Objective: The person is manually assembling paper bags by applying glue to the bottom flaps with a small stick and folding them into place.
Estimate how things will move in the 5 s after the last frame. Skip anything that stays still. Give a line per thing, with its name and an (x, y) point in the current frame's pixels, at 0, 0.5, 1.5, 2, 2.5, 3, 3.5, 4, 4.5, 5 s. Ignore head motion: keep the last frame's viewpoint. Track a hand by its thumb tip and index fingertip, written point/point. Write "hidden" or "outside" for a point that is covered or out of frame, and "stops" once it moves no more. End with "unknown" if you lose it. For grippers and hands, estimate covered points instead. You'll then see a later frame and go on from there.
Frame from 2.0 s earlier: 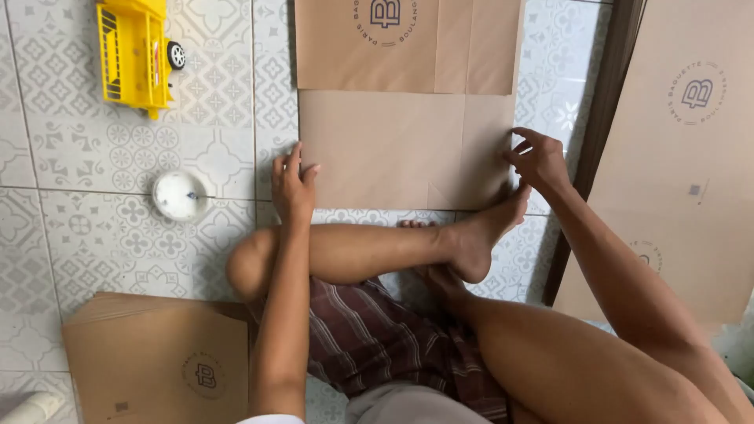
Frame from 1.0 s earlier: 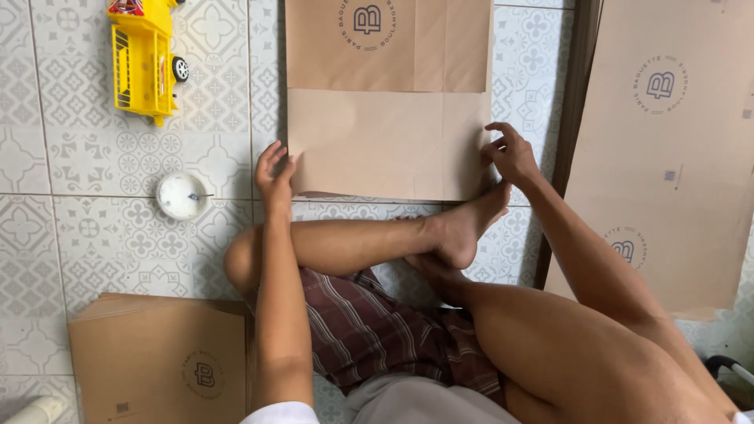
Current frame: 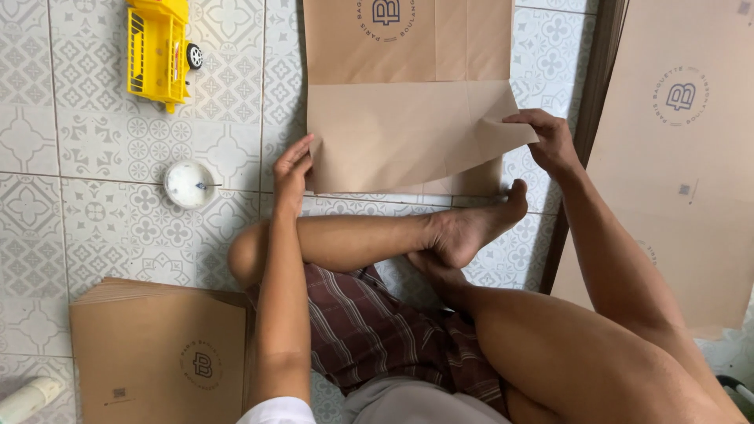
brown paper bag sheet with logo: (409, 81) (409, 85) (406, 45) (408, 49) (414, 69) (414, 70) (415, 60) (396, 52) (389, 50) (395, 47)
left hand: (311, 161)/(310, 133) (316, 141)/(326, 139) (333, 134)/(332, 109) (335, 124)/(333, 130) (350, 140)/(354, 145) (352, 141)/(348, 141) (349, 145)/(326, 131) (329, 146)/(308, 131) (317, 138)/(298, 121) (313, 121)/(295, 102)
right hand: (513, 128)/(504, 118) (513, 137)/(500, 125) (417, 106)/(394, 94) (417, 108)/(400, 96) (354, 151)/(362, 148) (357, 143)/(369, 152) (357, 148)/(369, 156) (408, 111)/(416, 123) (472, 89)/(476, 97) (501, 91)/(500, 101)

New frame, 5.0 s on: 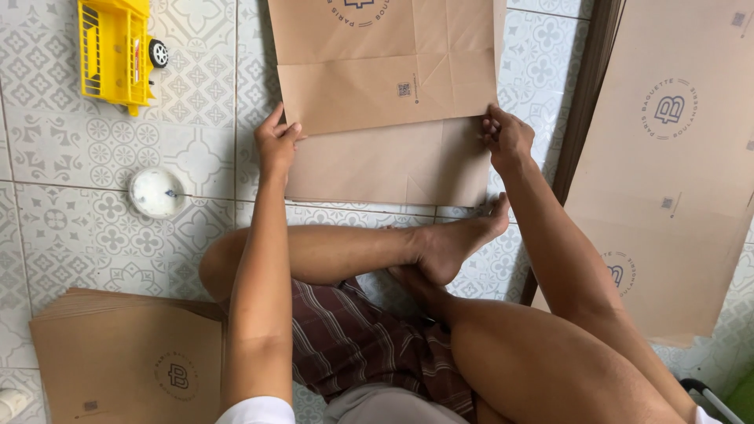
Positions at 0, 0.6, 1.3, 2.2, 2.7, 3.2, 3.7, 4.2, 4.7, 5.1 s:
brown paper bag sheet with logo: (386, 54) (380, 59) (369, 78) stops
small white glue bowl: (157, 192) (157, 192) (157, 192) (172, 188) (268, 177) (267, 174) (272, 174) (267, 174) (192, 162) (167, 169)
thin blue-tipped glue applicator stick: (180, 194) (180, 194) (180, 194) (180, 194) (301, 174) (309, 164) (311, 170) (312, 155) (342, 135) (382, 131)
left hand: (296, 127)/(278, 105) (268, 99)/(278, 110) (246, 185)/(247, 178) (190, 205)/(175, 213) (273, 204)/(262, 194) (278, 205)/(260, 194) (284, 202)/(268, 193) (282, 200)/(263, 192) (213, 185)/(198, 187) (185, 188)/(176, 192)
right hand: (494, 105)/(493, 115) (504, 85)/(490, 96) (455, 122)/(468, 126) (334, 181)/(332, 172) (288, 227)/(294, 200) (304, 187)/(300, 182) (306, 195)/(303, 188) (316, 177)/(310, 172) (343, 156)/(342, 160) (387, 146)/(385, 150)

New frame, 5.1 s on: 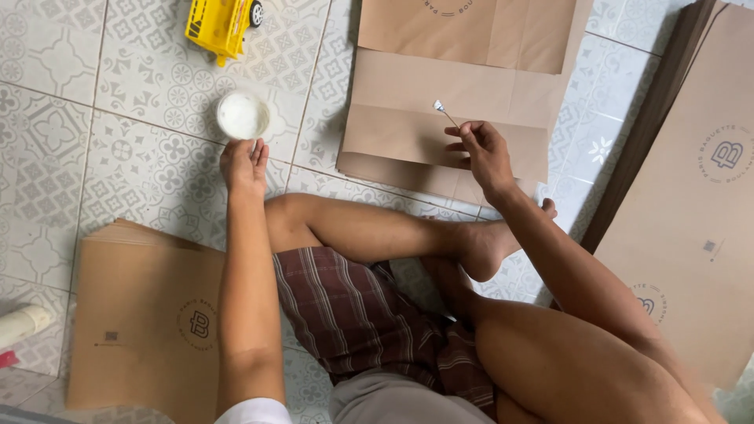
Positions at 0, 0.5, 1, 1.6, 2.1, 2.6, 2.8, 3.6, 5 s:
thin blue-tipped glue applicator stick: (449, 117) (460, 110) (491, 84) (456, 88) (441, 83) (440, 90) (449, 82) (459, 74) (542, 0)
left hand: (250, 139)/(240, 141) (347, 138)/(346, 122) (423, 194)/(431, 175) (384, 131)/(370, 95) (385, 135)/(368, 97) stops
right hand: (464, 124)/(458, 130) (475, 119)/(470, 121) (503, 92)/(499, 91) (474, 96)/(471, 94) (459, 93)/(455, 93) (458, 99)/(455, 98) (464, 93)/(463, 93) (474, 91)/(469, 86) (552, 23)/(550, 17)

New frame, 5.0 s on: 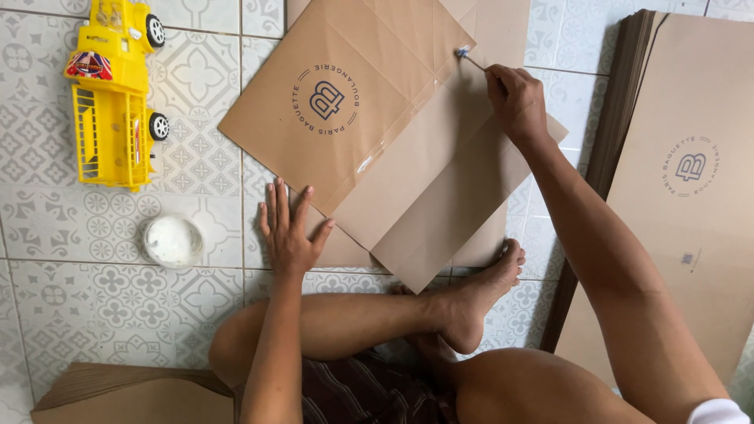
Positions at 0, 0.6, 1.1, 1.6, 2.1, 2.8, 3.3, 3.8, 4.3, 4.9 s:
thin blue-tipped glue applicator stick: (475, 62) (471, 64) (463, 74) (463, 78) (458, 79) (484, 53) (486, 55) (492, 52) (487, 50) (477, 63)
right hand: (490, 78)/(487, 72) (489, 77)/(487, 75) (484, 85)/(479, 83) (484, 92)/(477, 90) (479, 90)/(475, 89) (502, 66)/(499, 63) (505, 64)/(500, 64) (511, 65)/(506, 67) (506, 59)/(502, 63) (498, 75)/(493, 75)

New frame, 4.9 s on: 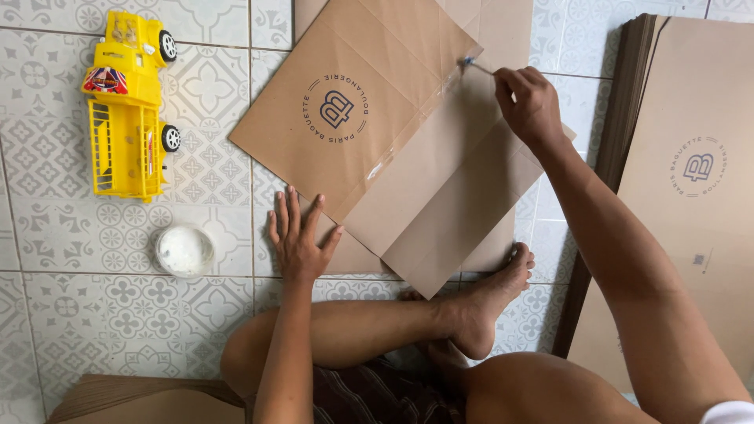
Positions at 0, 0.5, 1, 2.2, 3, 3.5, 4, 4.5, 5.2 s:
thin blue-tipped glue applicator stick: (482, 68) (472, 79) (460, 103) (459, 101) (462, 102) (451, 108) (439, 124) (437, 128) (423, 138)
right hand: (502, 81)/(498, 80) (494, 89)/(489, 87) (482, 108)/(477, 111) (474, 111)/(468, 110) (479, 109)/(475, 109) (466, 121)/(463, 119) (455, 135)/(455, 134) (452, 141)/(449, 137) (444, 147)/(437, 147)

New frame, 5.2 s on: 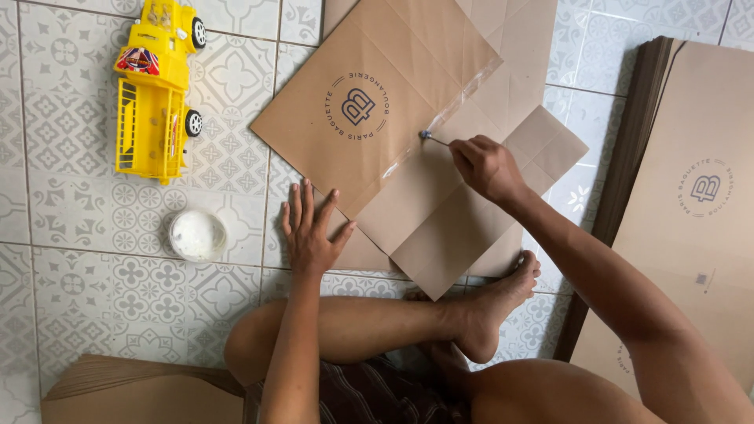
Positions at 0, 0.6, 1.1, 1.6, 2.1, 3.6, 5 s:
thin blue-tipped glue applicator stick: (438, 140) (441, 139) (445, 132) (451, 125) (468, 111) (440, 142) (379, 201)
right hand: (459, 149)/(452, 149) (459, 148)/(455, 149) (459, 145)/(456, 143) (464, 138)/(462, 134) (482, 124)/(477, 119) (453, 153)/(453, 154) (393, 212)/(391, 208)

